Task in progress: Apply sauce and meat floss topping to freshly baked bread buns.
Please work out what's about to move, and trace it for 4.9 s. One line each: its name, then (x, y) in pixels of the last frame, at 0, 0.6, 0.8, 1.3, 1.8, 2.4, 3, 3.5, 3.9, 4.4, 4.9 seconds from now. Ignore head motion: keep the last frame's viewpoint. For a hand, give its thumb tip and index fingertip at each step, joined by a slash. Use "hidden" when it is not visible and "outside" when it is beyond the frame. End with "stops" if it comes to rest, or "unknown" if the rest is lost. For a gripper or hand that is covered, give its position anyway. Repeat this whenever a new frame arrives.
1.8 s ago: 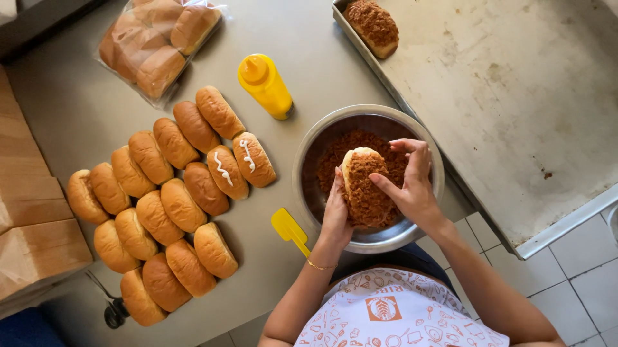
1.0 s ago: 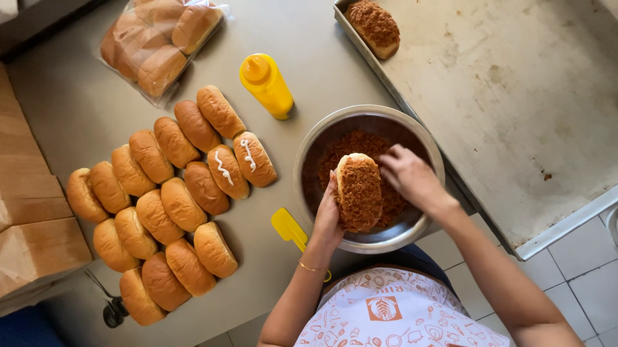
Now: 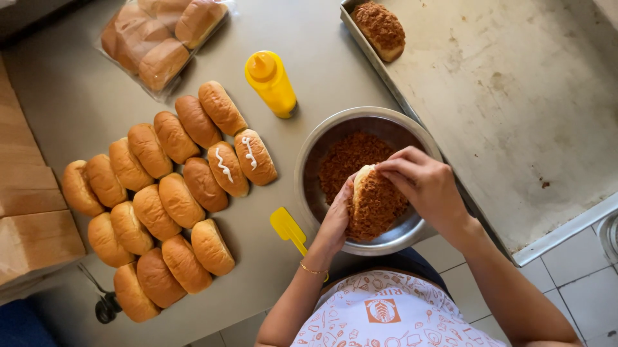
bread bun topped with meat floss: (374, 202) (372, 204) (374, 205) (369, 204) (368, 196) (370, 191) (368, 184) (363, 163) (375, 163) (362, 163) (361, 164)
left hand: (348, 181)/(364, 171) (348, 182)/(366, 173) (350, 183)/(368, 174) (348, 181)/(363, 173) (344, 173)/(360, 168) (349, 167)/(361, 161) (339, 162)/(354, 157) (328, 159)/(354, 147) (337, 165)/(337, 140) (318, 163)/(334, 139) (316, 167)/(326, 141)
right hand: (384, 173)/(379, 170) (379, 171)/(380, 161) (369, 173)/(370, 148) (359, 181)/(359, 138) (357, 192)/(359, 142) (356, 193)/(361, 137) (359, 202)/(373, 146) (369, 212)/(415, 167) (378, 203)/(433, 162) (371, 209)/(403, 170) (365, 225)/(365, 190)

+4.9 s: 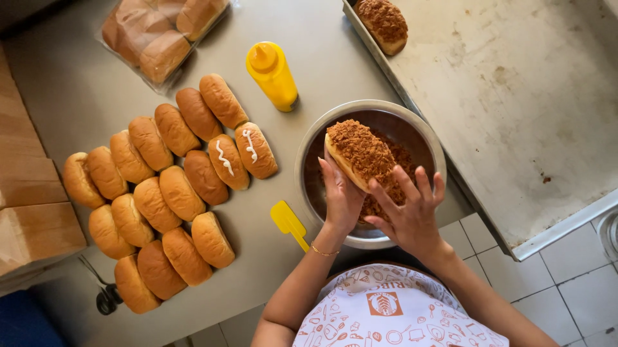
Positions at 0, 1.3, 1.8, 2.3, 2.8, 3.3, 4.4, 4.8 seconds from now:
bread bun topped with meat floss: (362, 157) (356, 160) (359, 168) (363, 169) (360, 160) (370, 163) (384, 180) (380, 177)
left hand: (317, 160)/(327, 135) (310, 159)/(329, 136) (314, 156)/(335, 139) (317, 162)/(338, 140) (316, 168)/(328, 142) (346, 170)/(336, 146) (355, 151)/(374, 157) (355, 160)/(376, 155)
right hand: (366, 219)/(366, 183) (371, 218)/(375, 177) (374, 213)/(381, 165) (373, 212)/(379, 162) (369, 209)/(417, 160) (375, 200)/(430, 152) (416, 196)/(418, 122) (422, 172)/(422, 108)

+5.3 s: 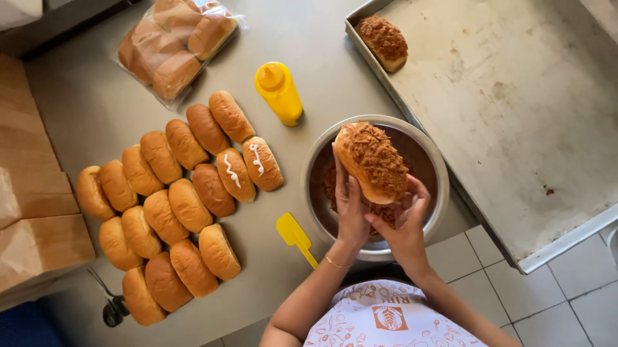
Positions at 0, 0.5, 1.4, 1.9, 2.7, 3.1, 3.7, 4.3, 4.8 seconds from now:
bread bun topped with meat floss: (371, 163) (367, 168) (366, 192) (380, 203) stops
left hand: (350, 175)/(334, 148) (339, 177)/(340, 153) (340, 192)/(344, 172) (355, 198)/(360, 175) (355, 200)/(360, 177) (351, 200)/(362, 179) (356, 200)/(363, 179) stops
right hand: (363, 218)/(409, 175) (373, 212)/(406, 183) (398, 177)/(396, 170) (379, 176)/(371, 174) (389, 178)/(388, 173) (389, 175)/(384, 167) (362, 196)/(371, 187) (358, 209)/(359, 181) (358, 186)/(357, 151)

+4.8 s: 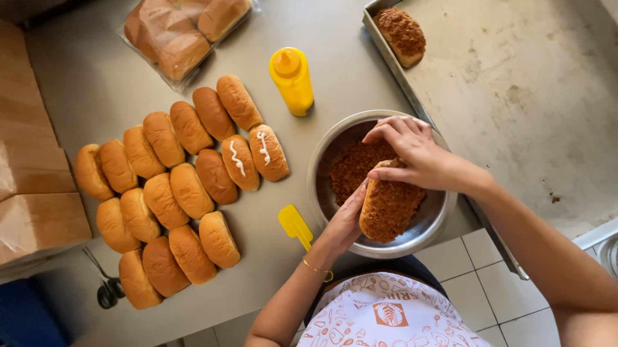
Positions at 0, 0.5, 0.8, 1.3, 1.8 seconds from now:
right hand: (369, 178)/(369, 143) (381, 166)/(376, 132) (380, 171)/(373, 131) (388, 159)/(383, 129) (384, 168)/(390, 124)

